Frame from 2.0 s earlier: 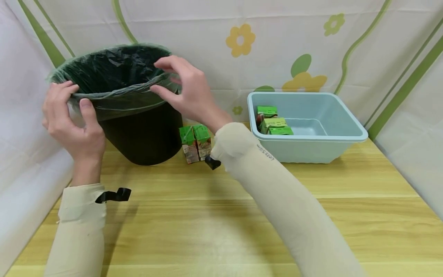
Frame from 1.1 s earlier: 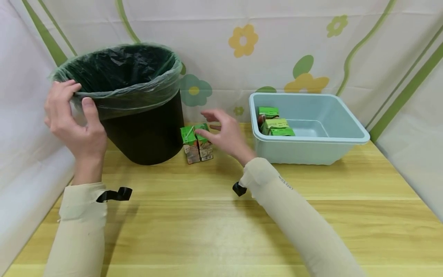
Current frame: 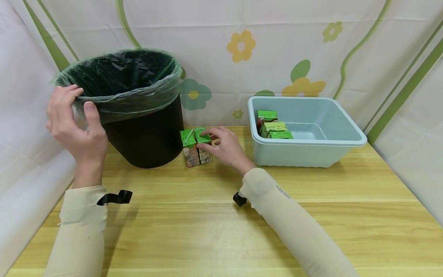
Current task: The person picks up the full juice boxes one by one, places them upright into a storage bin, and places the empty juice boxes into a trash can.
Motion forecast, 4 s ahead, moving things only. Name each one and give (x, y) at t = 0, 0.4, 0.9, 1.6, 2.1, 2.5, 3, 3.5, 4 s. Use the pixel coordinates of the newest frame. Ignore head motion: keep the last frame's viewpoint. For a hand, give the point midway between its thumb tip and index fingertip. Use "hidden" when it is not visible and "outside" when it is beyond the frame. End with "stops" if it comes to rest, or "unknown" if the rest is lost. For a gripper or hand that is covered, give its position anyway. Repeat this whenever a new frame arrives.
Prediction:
green pineapple juice box: (204, 145) (205, 145) (207, 141) (204, 124) (198, 113) (193, 100) (192, 80) (184, 55) (157, 44)
right hand: (197, 141) (198, 139) (207, 136) (206, 119) (202, 107) (198, 93) (198, 73) (191, 53) (160, 52)

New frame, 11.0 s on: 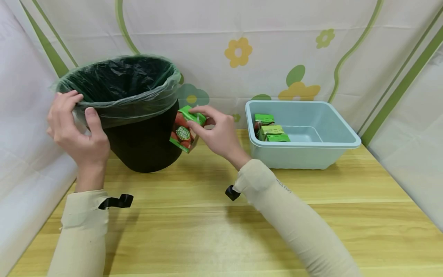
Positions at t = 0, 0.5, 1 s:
green and red apple juice box: (187, 129) (176, 106) (163, 81)
right hand: (187, 117) (184, 86) (180, 58)

